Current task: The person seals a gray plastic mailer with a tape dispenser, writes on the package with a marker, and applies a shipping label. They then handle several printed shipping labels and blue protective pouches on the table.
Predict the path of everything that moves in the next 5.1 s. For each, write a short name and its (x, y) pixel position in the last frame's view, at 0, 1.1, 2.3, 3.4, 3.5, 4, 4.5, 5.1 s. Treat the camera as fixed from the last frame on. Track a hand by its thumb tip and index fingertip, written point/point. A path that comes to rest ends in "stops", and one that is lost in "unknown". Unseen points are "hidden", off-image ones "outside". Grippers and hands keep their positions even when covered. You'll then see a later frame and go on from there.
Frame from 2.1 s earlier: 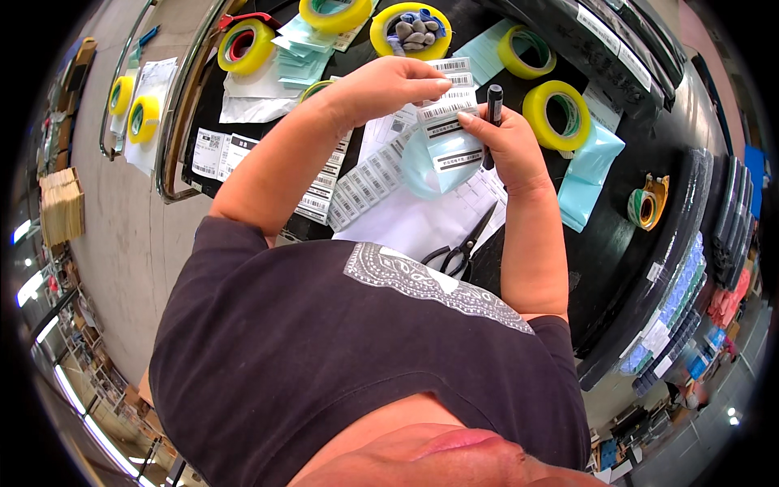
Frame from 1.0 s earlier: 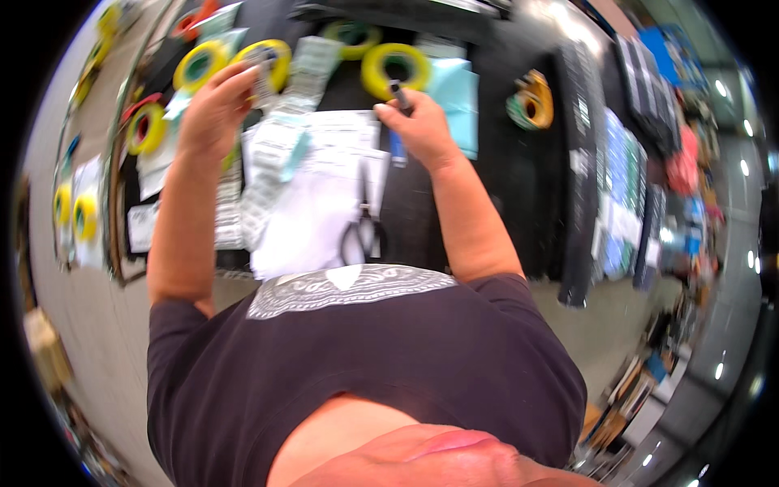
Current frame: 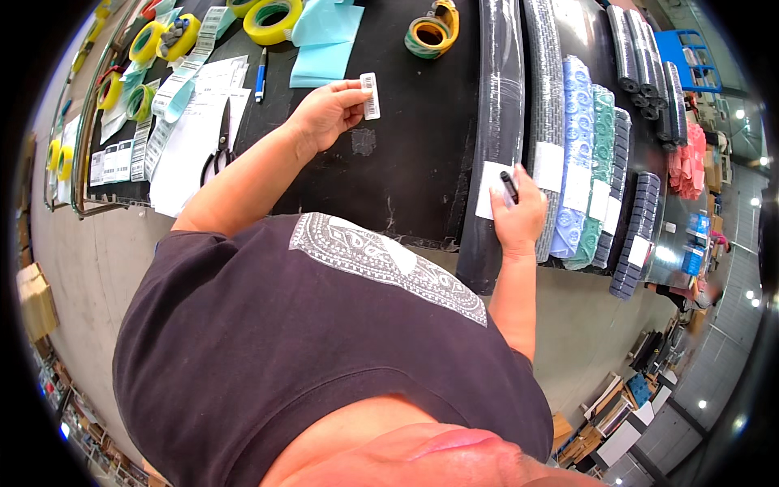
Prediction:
black marker: (510, 187) (510, 190) (506, 187) (477, 202) (475, 198) (464, 192) hidden hidden
small barcode sticker: (370, 96) (474, 137) (481, 141) (479, 146) (479, 147) (477, 147) hidden hidden
long roll wrapped in dark gray plastic: (499, 128) (488, 136) (488, 136) (497, 135) (496, 133) (491, 126) (490, 67) (424, 39)
left hand: (369, 90)/(372, 87) (473, 137)/(476, 131) (483, 144)/(482, 135) (479, 149)/(477, 137) (479, 149)/(477, 138) (480, 157)/(481, 129) (491, 116)/(484, 109) (171, 141)/(161, 122)
right hand: (490, 190)/(519, 169) (478, 199)/(506, 176) (476, 197)/(503, 174) (477, 194)/(488, 173) (475, 192)/(485, 169) (468, 191)/(477, 164) (483, 191)/(487, 171) (410, 147)/(424, 130)

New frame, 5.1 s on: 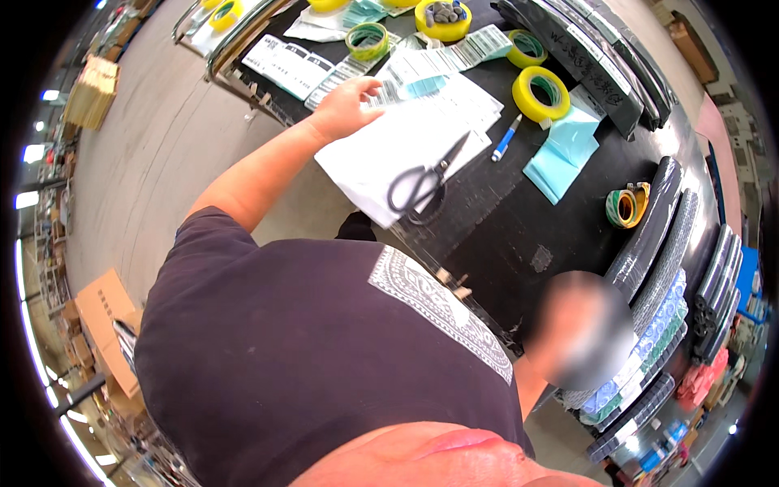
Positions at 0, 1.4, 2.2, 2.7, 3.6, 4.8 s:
black marker: hidden (520, 63) (581, 153) (498, 213) (511, 81) (572, 91)
long barcode label strip: (420, 71) (404, 78) (437, 56) (446, 63) (494, 52) (511, 20)
thin yellow tape roll: (526, 47) (525, 54) (561, 116) (508, 189) hidden (507, 196)
left hand: (385, 116)/(385, 88) (342, 88)/(357, 77) (386, 81)/(388, 49) (416, 86)/(413, 56) (488, 36)/(510, 42) (514, 36)/(517, 32)
right hand: (568, 287)/(584, 282) (524, 72)/(527, 67) (555, 141)/(561, 134) (495, 214)/(510, 191) (496, 69)/(502, 74) (554, 79)/(555, 81)

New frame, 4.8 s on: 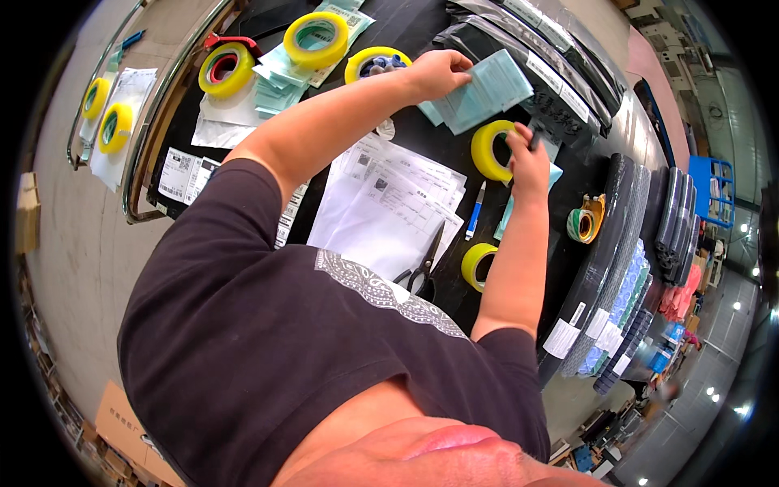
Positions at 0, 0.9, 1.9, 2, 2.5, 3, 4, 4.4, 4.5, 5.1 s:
black marker: (534, 140) hidden (559, 138) (561, 141) (616, 168) (643, 218) (612, 260) (588, 218) (580, 214) (552, 246)
shipping label with blue backing strip: (548, 177) (548, 177) (538, 175) (540, 178) (568, 173) (605, 215) (571, 247) (533, 216) (531, 208) (528, 207)
flat dark mailer with handwriting: (536, 88) (546, 72) (576, 100) (591, 168) stops
left hand: (468, 84)/(468, 73) (456, 55)/(454, 50) (495, 73)/(506, 70) (500, 80)/(508, 75) (510, 99)/(518, 87) (579, 177)/(575, 142) (542, 209)/(543, 181) (467, 175)/(473, 148) (428, 180)/(435, 153) (354, 245)/(366, 232)
right hand: (516, 131)/(514, 126) (538, 58)/(551, 42) (537, 147)/(552, 140) (535, 150)/(555, 139) (597, 159)/(602, 154) (623, 193)/(630, 185) (586, 228)/(589, 218) (562, 203)/(565, 195) (558, 200)/(564, 192) (536, 247)/(553, 236)

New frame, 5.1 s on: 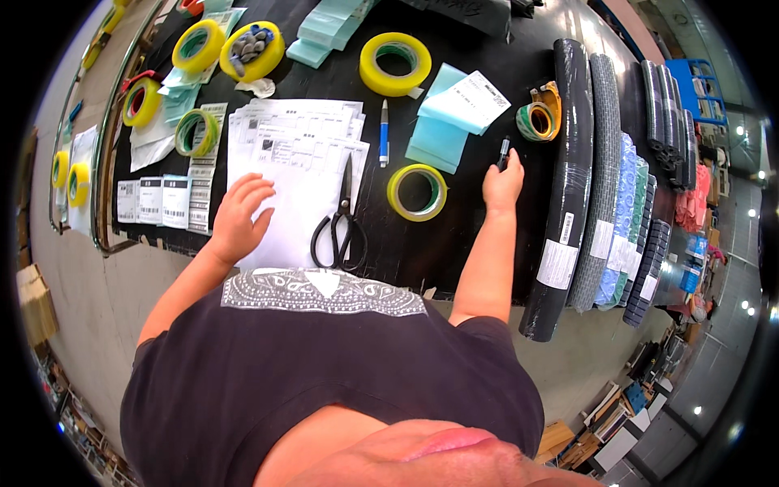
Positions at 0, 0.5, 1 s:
black marker: (504, 153) (478, 161) (478, 161)
left hand: (266, 209)/(269, 192) (272, 200)/(278, 184) (273, 188)/(278, 169)
right hand: (495, 164)/(512, 148) (489, 170)/(509, 162) (534, 297)/(561, 309)

